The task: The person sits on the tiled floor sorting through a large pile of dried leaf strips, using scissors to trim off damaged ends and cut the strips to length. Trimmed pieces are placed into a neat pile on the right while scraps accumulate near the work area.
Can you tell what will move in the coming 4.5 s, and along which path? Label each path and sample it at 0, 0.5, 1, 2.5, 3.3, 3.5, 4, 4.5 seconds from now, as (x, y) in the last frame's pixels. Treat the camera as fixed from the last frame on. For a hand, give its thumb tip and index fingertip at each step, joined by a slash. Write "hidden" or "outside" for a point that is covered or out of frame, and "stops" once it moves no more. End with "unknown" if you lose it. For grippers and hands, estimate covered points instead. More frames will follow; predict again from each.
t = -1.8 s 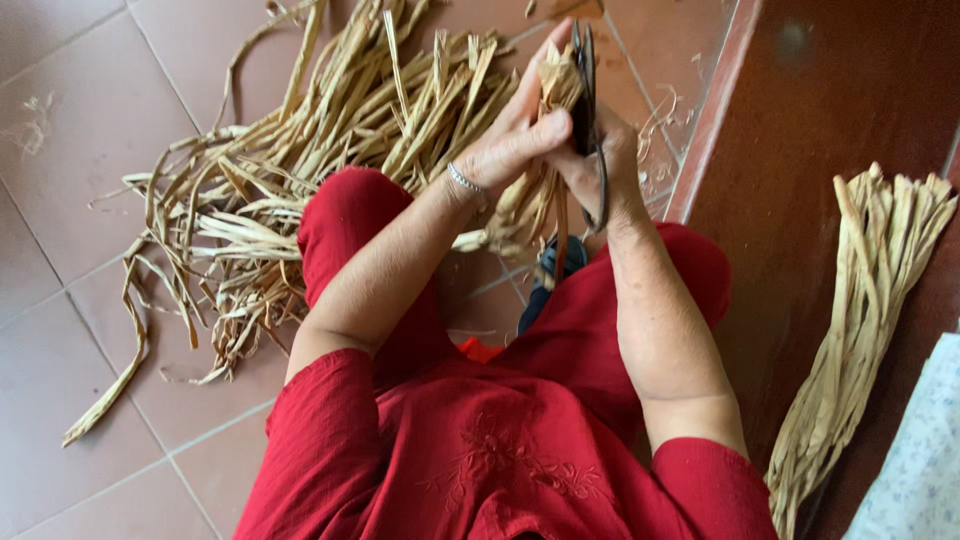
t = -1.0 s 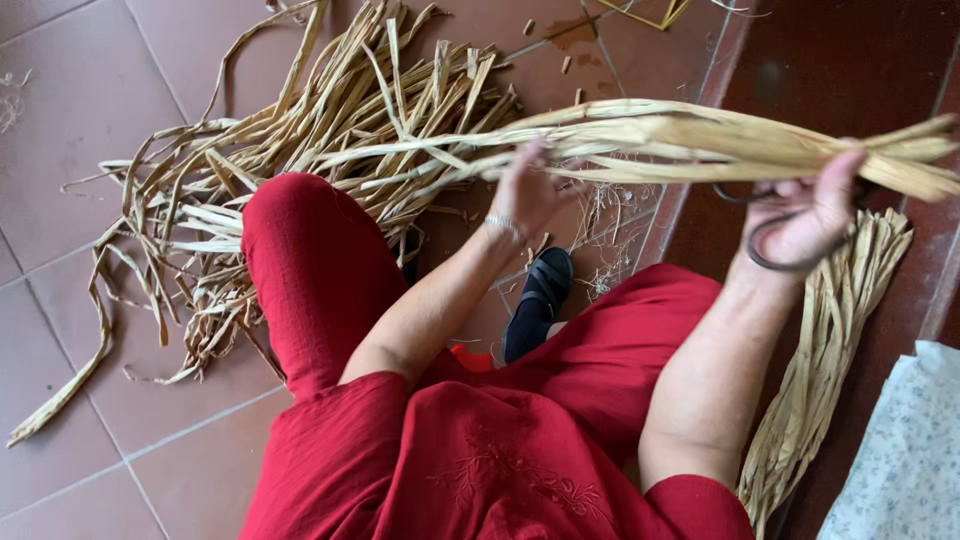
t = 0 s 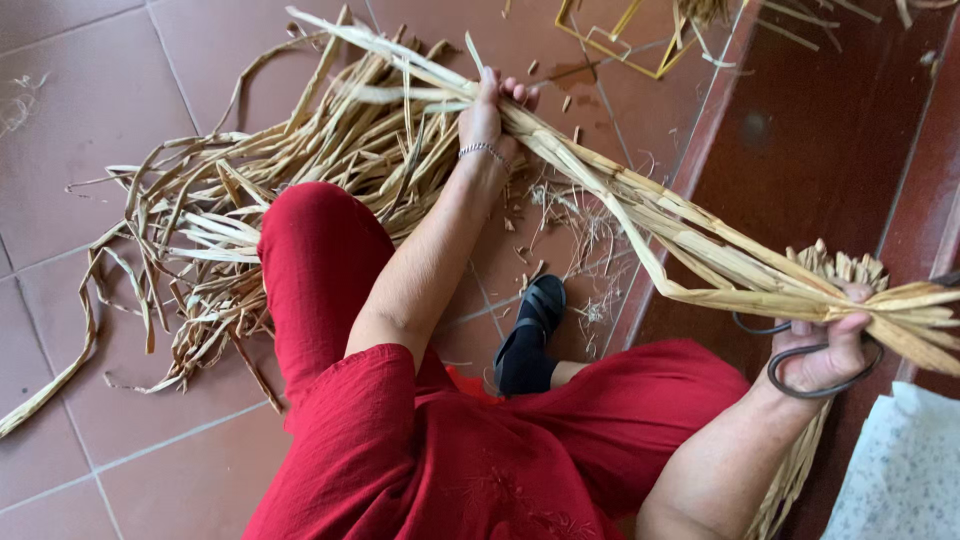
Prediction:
black metal scissors: (833, 337) (881, 313) (628, 211) (630, 197) (776, 238) (779, 239) (767, 229) (726, 235)
bundle of long dried leaf strips: (645, 210) (542, 156) (535, 113) (539, 144) (496, 180) (493, 179) (512, 193) (504, 207)
left hand: (488, 66)/(501, 74) (559, 7)/(564, 23) (571, 126)/(585, 117) (569, 172)/(566, 172) (525, 203)/(528, 190) (528, 202)/(531, 182) (531, 217)/(549, 177) (521, 227)/(537, 197)
right hand: (860, 318)/(850, 310) (907, 277)/(883, 284) (625, 204)/(607, 177) (673, 181)/(605, 190) (802, 244)/(748, 203) (807, 246)/(740, 228) (793, 234)/(738, 198) (731, 226)/(709, 205)

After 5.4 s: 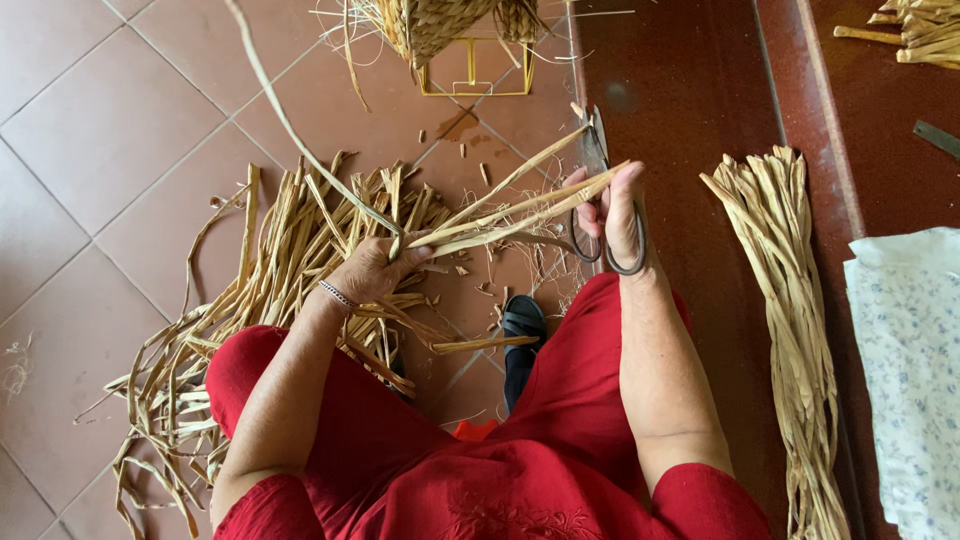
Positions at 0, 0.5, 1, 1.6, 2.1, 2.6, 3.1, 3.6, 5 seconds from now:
black metal scissors: (603, 183) (615, 174) (607, 177) (633, 172) (632, 170) (568, 181) (585, 176) (606, 166) (801, 399)
bundle of long dried leaf strips: (408, 247) (402, 264) (424, 281) (408, 227) (340, 222) (330, 227) (328, 237) (310, 213) (796, 344)
left hand: (426, 255)/(435, 238) (418, 271)/(430, 248) (422, 298)/(440, 273) (390, 247)/(398, 247) (347, 220)/(349, 227) (333, 228)/(334, 238) (334, 245)/(327, 259) (316, 210)/(323, 222) (520, 239)/(527, 227)
right hand: (643, 169)/(574, 192) (617, 171)/(593, 155) (631, 165)/(579, 147) (655, 142)/(603, 152) (679, 143)/(603, 147) (595, 155)/(539, 171) (611, 155)/(555, 167) (622, 154)/(574, 171) (798, 361)/(779, 361)

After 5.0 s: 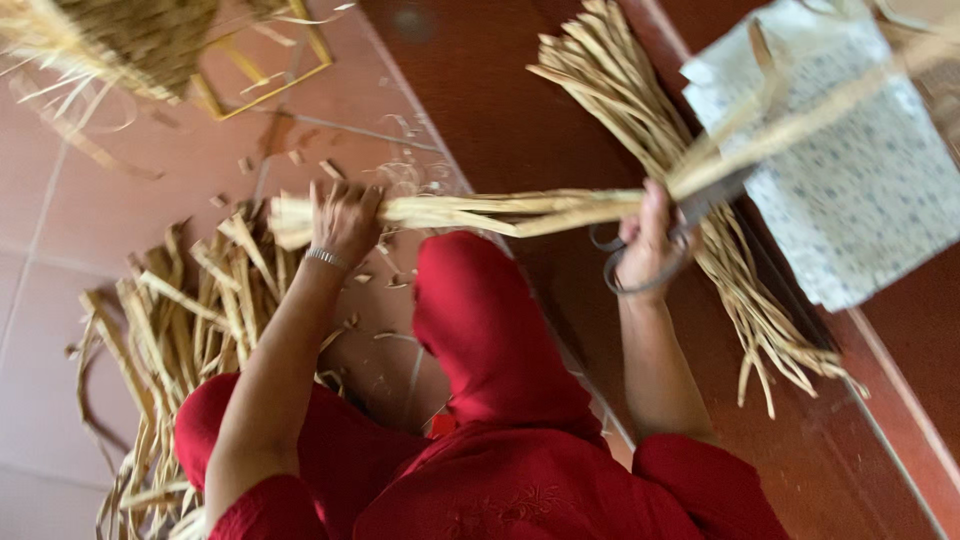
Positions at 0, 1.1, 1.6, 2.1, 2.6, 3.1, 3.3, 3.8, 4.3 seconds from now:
black metal scissors: (675, 222) (619, 366) (601, 222) (637, 194) (419, 153) (390, 185) (388, 183) (398, 190) (374, 221)
bundle of long dried leaf strips: (555, 210) (688, 282) (688, 282) hidden hidden hidden hidden hidden hidden
large loose pile of dried leaf strips: (187, 330) (187, 330) (187, 330) (187, 330) (187, 330) (138, 426) (116, 422) (151, 371) (151, 371)
left hand: (382, 207)/(380, 192) (325, 309)/(315, 288) (283, 342)/(268, 324) (295, 359)/(282, 347) (325, 343)/(250, 343) (186, 408)/(166, 423) (219, 404)/(199, 408) (308, 340)/(292, 352) (318, 283)/(309, 284)
right hand: (658, 190)/(645, 197) (621, 341)/(614, 333) (594, 206)/(588, 206) (630, 178)/(625, 174) (434, 179)/(424, 155) (385, 193)/(384, 180) (381, 189)/(381, 180) (398, 175)/(393, 196) (360, 232)/(365, 229)

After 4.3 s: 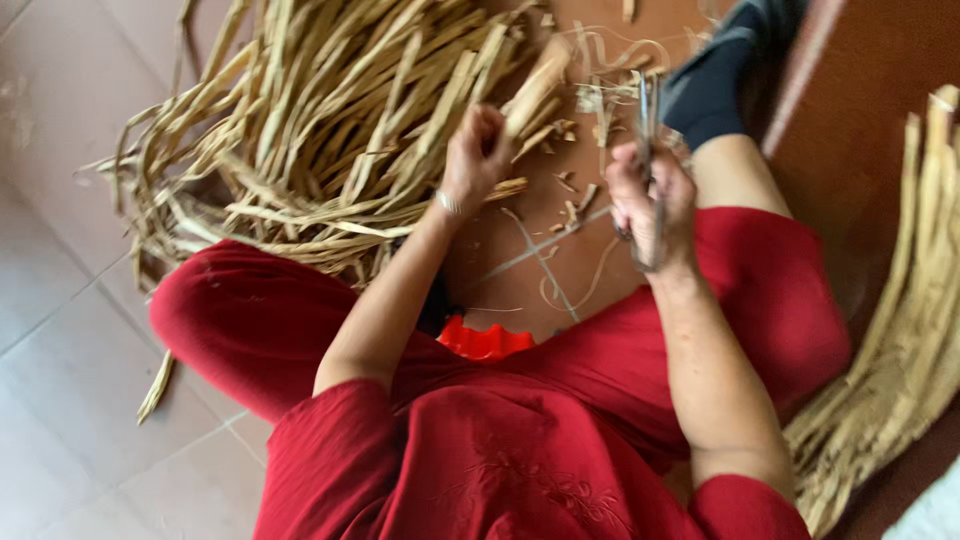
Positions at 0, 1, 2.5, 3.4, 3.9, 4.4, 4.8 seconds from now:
black metal scissors: (646, 165) (621, 207) (672, 181) (646, 188) (628, 204) (617, 199) (618, 194)
small bunch of dried leaf strips: (528, 102) (575, 160) (467, 97) (514, 159) (573, 159) (565, 165) (566, 171)
left hand: (505, 132)/(498, 127) (588, 149)/(589, 139) (481, 92)/(476, 92) (537, 164)/(538, 152) (594, 152)/(595, 133) (588, 145)/(587, 144) (592, 162)/(590, 162)
right hand: (626, 166)/(624, 157) (610, 202)/(610, 155) (681, 167)/(638, 170) (645, 174)/(613, 174) (620, 181)/(615, 155) (611, 188)/(604, 192) (615, 187)/(606, 187)

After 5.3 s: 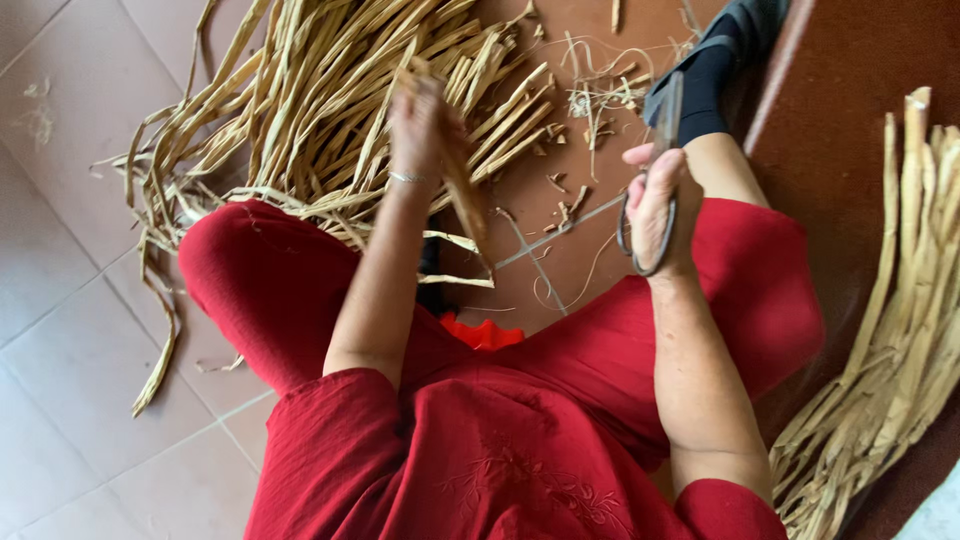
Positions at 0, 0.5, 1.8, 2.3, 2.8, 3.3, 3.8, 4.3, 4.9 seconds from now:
black metal scissors: (658, 168) (640, 172) (638, 162) (588, 192) (582, 191) (640, 170) (635, 175) (617, 184) (601, 197)
small bunch of dried leaf strips: (447, 150) (390, 94) (536, 154) (524, 151) (525, 148) (406, 138) (399, 155) (454, 154) (519, 151)
left hand: (427, 80)/(444, 94) (406, 69)/(392, 86) (569, 151)/(563, 144) (554, 139)/(555, 150) (557, 143)/(552, 152) (417, 74)/(418, 68) (446, 125)/(430, 138) (482, 122)/(483, 133) (561, 146)/(562, 144)
right hand: (674, 154)/(631, 164) (634, 160)/(614, 163) (593, 163)/(604, 141) (578, 184)/(567, 166) (574, 182)/(571, 181) (654, 150)/(610, 169) (639, 160)/(605, 175) (617, 168)/(589, 181) (587, 182)/(583, 183)

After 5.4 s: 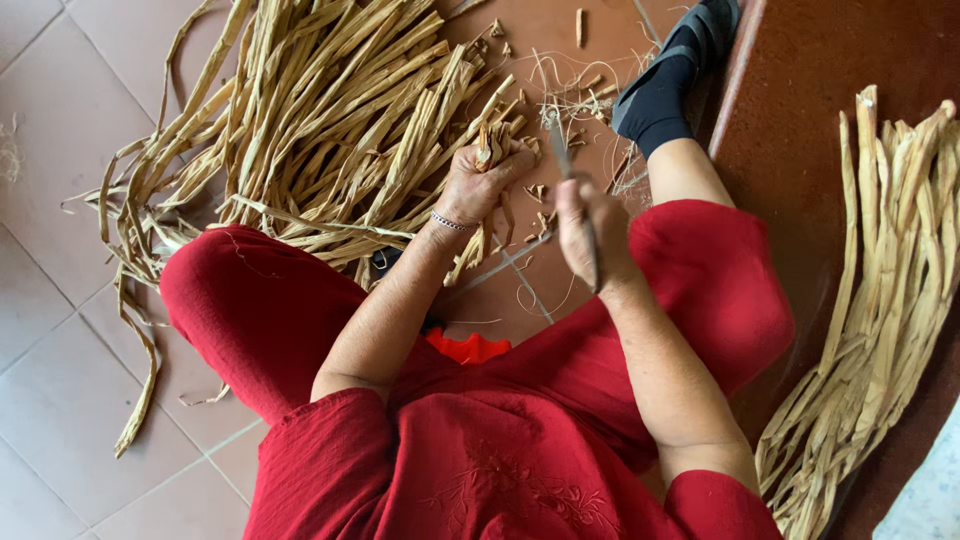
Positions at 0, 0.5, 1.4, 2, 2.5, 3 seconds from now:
black metal scissors: (573, 195) (641, 179) (652, 168) (626, 174) (574, 204) (571, 206)
small bunch of dried leaf strips: (489, 162) (414, 154) (510, 181) (524, 175) (506, 148) (507, 148)
left hand: (522, 158)/(521, 155) (450, 141)/(431, 148) (532, 200)/(529, 189) (560, 186)/(554, 186) (543, 148)/(542, 151) (545, 153)/(537, 164)
right hand: (577, 180)/(558, 197) (685, 159)/(615, 168) (600, 165)/(629, 146) (581, 187)/(595, 154) (562, 190)/(562, 166) (560, 189)/(563, 190)

